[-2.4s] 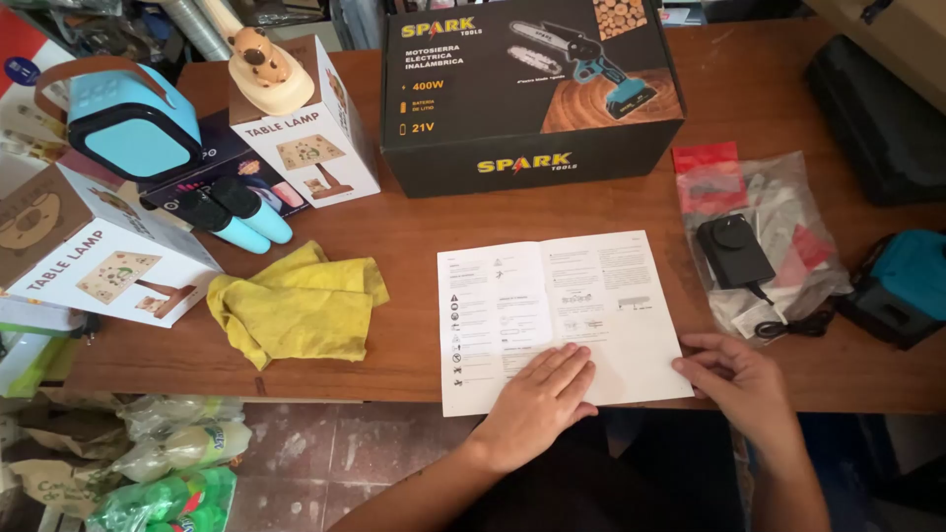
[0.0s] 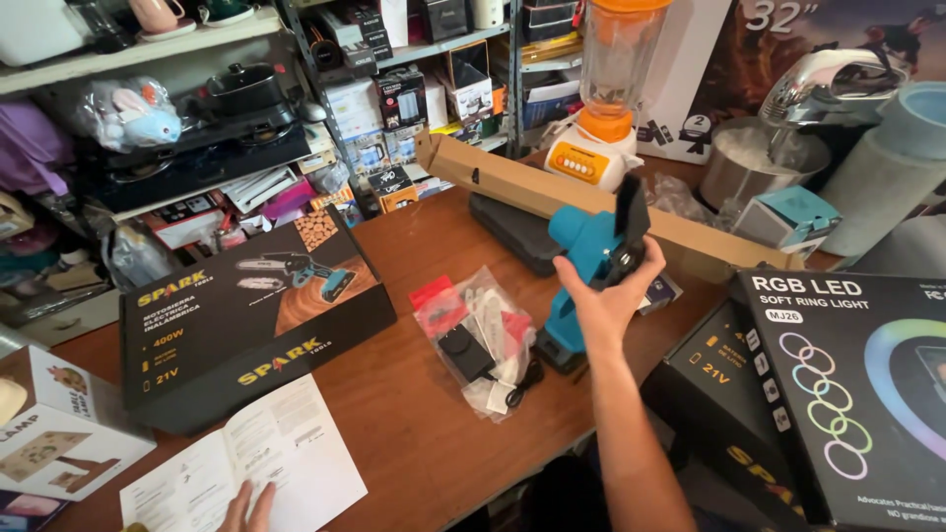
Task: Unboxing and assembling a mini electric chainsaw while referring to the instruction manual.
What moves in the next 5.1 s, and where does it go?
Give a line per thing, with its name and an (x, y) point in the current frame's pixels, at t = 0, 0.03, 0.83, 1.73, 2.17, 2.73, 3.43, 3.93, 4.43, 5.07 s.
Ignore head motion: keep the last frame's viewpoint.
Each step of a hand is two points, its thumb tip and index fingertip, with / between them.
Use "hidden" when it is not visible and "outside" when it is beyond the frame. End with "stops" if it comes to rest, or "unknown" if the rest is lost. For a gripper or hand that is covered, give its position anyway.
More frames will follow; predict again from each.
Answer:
teal mini chainsaw body: (588, 273) (587, 272) (443, 375) (425, 346) (424, 338) (399, 360) (405, 352) (410, 351) (413, 349) (405, 352)
right hand: (563, 260)/(642, 239) (560, 260)/(640, 240) (404, 400)/(471, 323) (438, 397)/(446, 375) (442, 383)/(446, 359) (413, 355)/(438, 285) (424, 296)/(442, 257) (468, 269)/(471, 247) (496, 287)/(478, 290) (492, 302)/(484, 286)

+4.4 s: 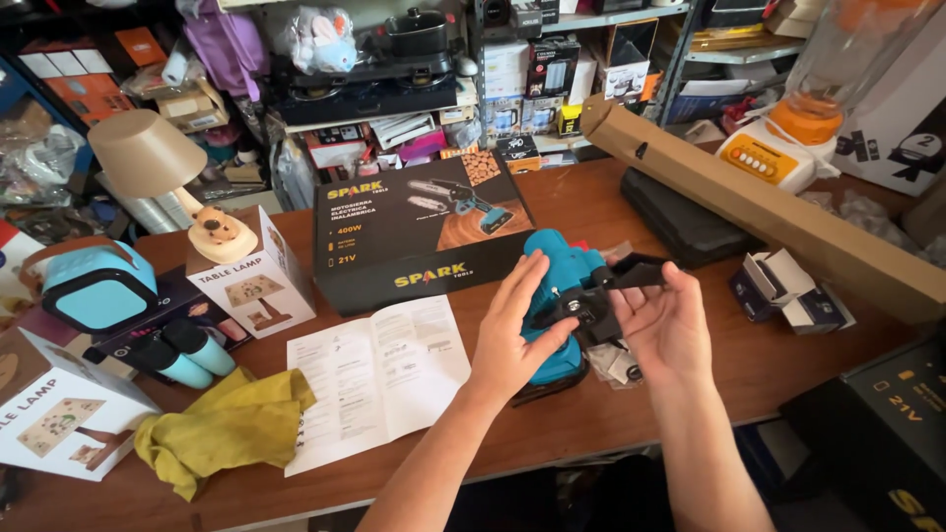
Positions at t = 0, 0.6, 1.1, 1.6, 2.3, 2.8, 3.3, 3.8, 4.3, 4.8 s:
teal mini chainsaw body: (565, 303) (565, 303) (562, 297) (559, 293) (551, 294) (515, 272) stops
black charger with cable: hidden hidden hidden (614, 320) (690, 288) (736, 291) (739, 302) stops
clear plastic parts bag: (618, 343) (618, 343) (618, 343) (618, 343) (618, 343) (618, 343) (657, 288) (657, 304) (657, 319) (661, 320)
red saw chain packet: (591, 262) (591, 262) (591, 262) (591, 262) (591, 262) (591, 262) (591, 262) (598, 269) (614, 288) (619, 291)
left hand: (578, 321)/(546, 257) (578, 321)/(547, 256) (587, 323)/(550, 260) (564, 315)/(529, 265) (551, 330)/(511, 318) (523, 304)/(490, 314) (630, 369)/(623, 338) (592, 274)/(577, 243) (612, 289)/(587, 259) (621, 312)/(598, 273)
right hand: (669, 265)/(648, 264) (664, 278)/(657, 261) (581, 289)/(612, 241) (664, 320)/(683, 289) (676, 314)/(693, 278) (719, 308)/(736, 284) (653, 359)/(657, 356) (676, 343)/(695, 337) (677, 346)/(688, 330) (676, 342)/(688, 328)

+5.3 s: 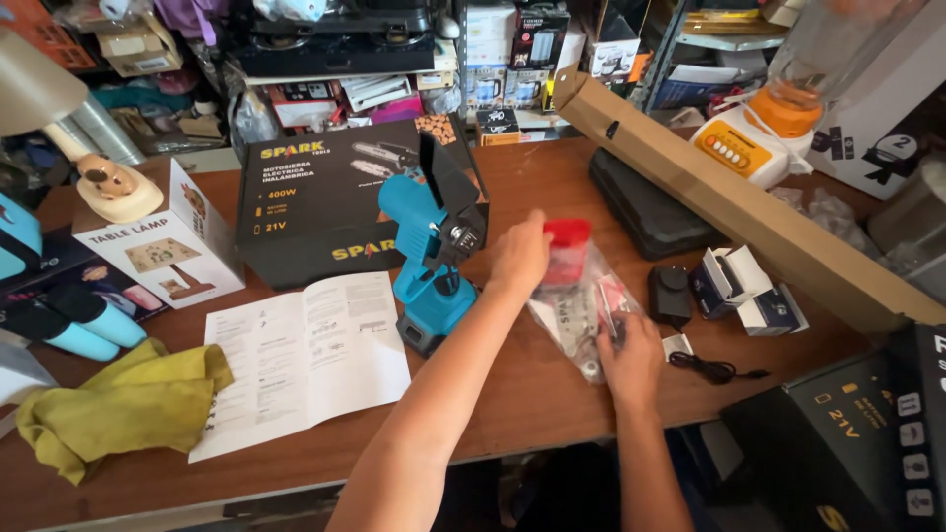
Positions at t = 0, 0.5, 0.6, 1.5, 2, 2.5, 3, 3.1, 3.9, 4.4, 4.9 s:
clear plastic parts bag: (585, 307) (594, 335) (587, 301) (587, 301) (587, 301) (587, 301) (575, 295) (576, 296) (589, 304) (586, 305) (577, 316)
red saw chain packet: (563, 253) (568, 288) (555, 297) (553, 309) (550, 305) (528, 313) (526, 361) (524, 373) (507, 369) stops
long SPARK guide bar: (560, 297) (560, 297) (560, 297) (560, 297) (560, 297) (560, 297) (560, 297) (560, 297) (560, 297) (537, 310) (501, 306)
left hand: (550, 235)/(543, 230) (549, 258)/(541, 247) (540, 273)/(534, 262) (537, 337)/(533, 336) (537, 340)/(523, 306) (513, 318)/(530, 320) (520, 375)/(519, 347) (546, 399)/(531, 358) (539, 312)/(546, 303) (529, 314)/(531, 292) (429, 274)/(449, 260)
right hand: (604, 330)/(615, 318) (635, 328)/(624, 300) (596, 341)/(597, 312) (561, 349)/(565, 342) (558, 351)/(570, 344) (528, 383)/(516, 373) (562, 350)/(567, 318) (566, 354)/(564, 326) (609, 348)/(608, 328) (612, 348)/(613, 327) (570, 363)/(561, 314)

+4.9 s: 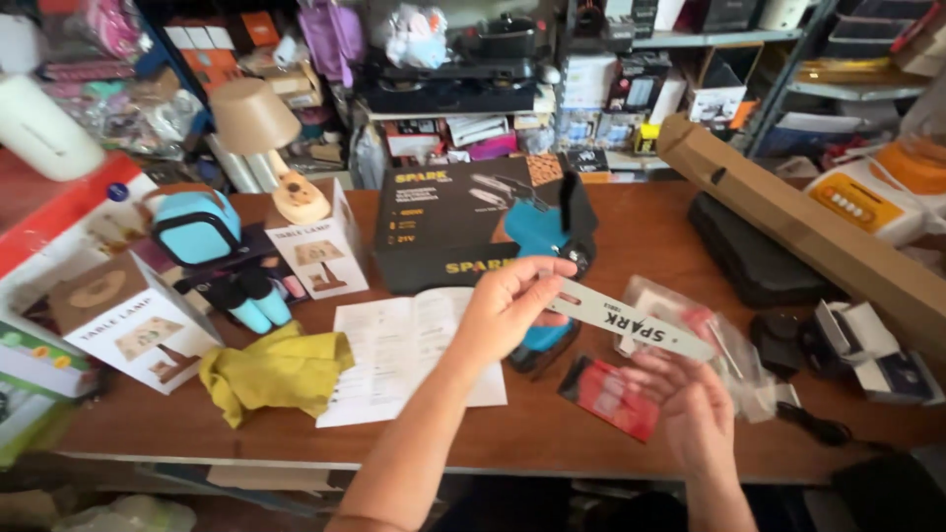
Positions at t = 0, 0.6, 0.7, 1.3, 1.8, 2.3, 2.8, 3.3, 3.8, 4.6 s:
long SPARK guide bar: (627, 321) (624, 314) (632, 326) (491, 276) (494, 146) (506, 141) (536, 144) (524, 173) (506, 179) (519, 167)
left hand: (561, 284)/(577, 275) (534, 335)/(539, 322) (543, 344)/(550, 332) (516, 286)/(506, 281) (514, 166)/(501, 170) (524, 163)/(513, 163) (545, 171)/(531, 174) (537, 191)/(523, 192) (518, 197)/(506, 197) (533, 189)/(516, 195)
right hand: (682, 391)/(675, 341) (599, 354)/(596, 335) (600, 344)/(589, 334) (590, 288)/(582, 270) (594, 236)/(599, 205) (594, 237)/(599, 206) (585, 238)/(590, 208) (591, 241)/(594, 212) (590, 253)/(597, 223) (582, 259)/(592, 226)

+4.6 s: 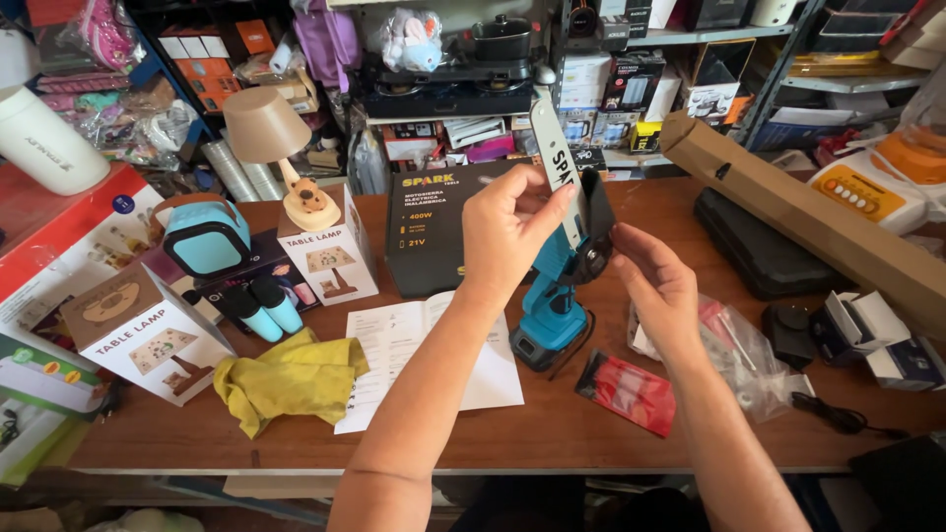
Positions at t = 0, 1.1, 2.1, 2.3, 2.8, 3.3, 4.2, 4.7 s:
clear plastic parts bag: (718, 347) (718, 347) (718, 347) (718, 347) (718, 347) (713, 327) (721, 340) (723, 345)
long SPARK guide bar: (559, 167) (542, 264) (568, 341) (577, 343) (572, 384) (571, 419) stops
short SPARK guide bar: hidden hidden (701, 333) (701, 333) (701, 333) (701, 333) (687, 329) (680, 327)
left hand: (571, 189)/(553, 196) (540, 263)/(534, 256) (502, 326)/(503, 318) (506, 333)/(508, 325) (516, 365)/(516, 367) (518, 398)/(521, 394) (675, 328)/(678, 329) (669, 325)/(677, 314)
right hand: (614, 259)/(622, 225) (604, 313)/(605, 293) (647, 348)/(646, 342) (659, 345)/(659, 342) (651, 387)/(655, 374) (683, 379)/(670, 359) (664, 361)/(686, 330) (670, 363)/(693, 328)

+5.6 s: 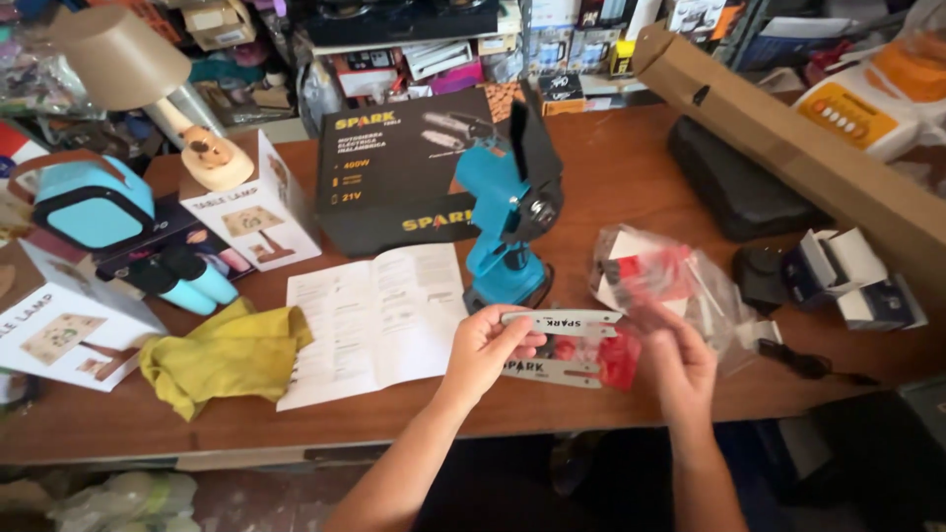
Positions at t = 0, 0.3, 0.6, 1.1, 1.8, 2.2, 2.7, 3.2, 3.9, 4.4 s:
short SPARK guide bar: (563, 322) (549, 346) (543, 355) (539, 359) (578, 357) (576, 360) (541, 402) (493, 357) (512, 381) (572, 386)
left hand: (530, 321)/(534, 312) (536, 349)/(540, 342) (539, 370)/(531, 343) (520, 357)/(521, 333) (542, 395)/(542, 380) (536, 397)/(540, 388) (509, 384)/(513, 361) (459, 350)/(463, 333) (487, 357)/(496, 336) (535, 384)/(539, 361)
right hand: (646, 335)/(651, 302) (573, 362)/(582, 337) (573, 362)/(575, 361) (559, 366)/(561, 367) (567, 366)/(573, 362) (580, 366)/(573, 366) (559, 384)/(544, 376) (612, 373)/(600, 362) (575, 393)/(579, 360) (582, 382)/(608, 331)

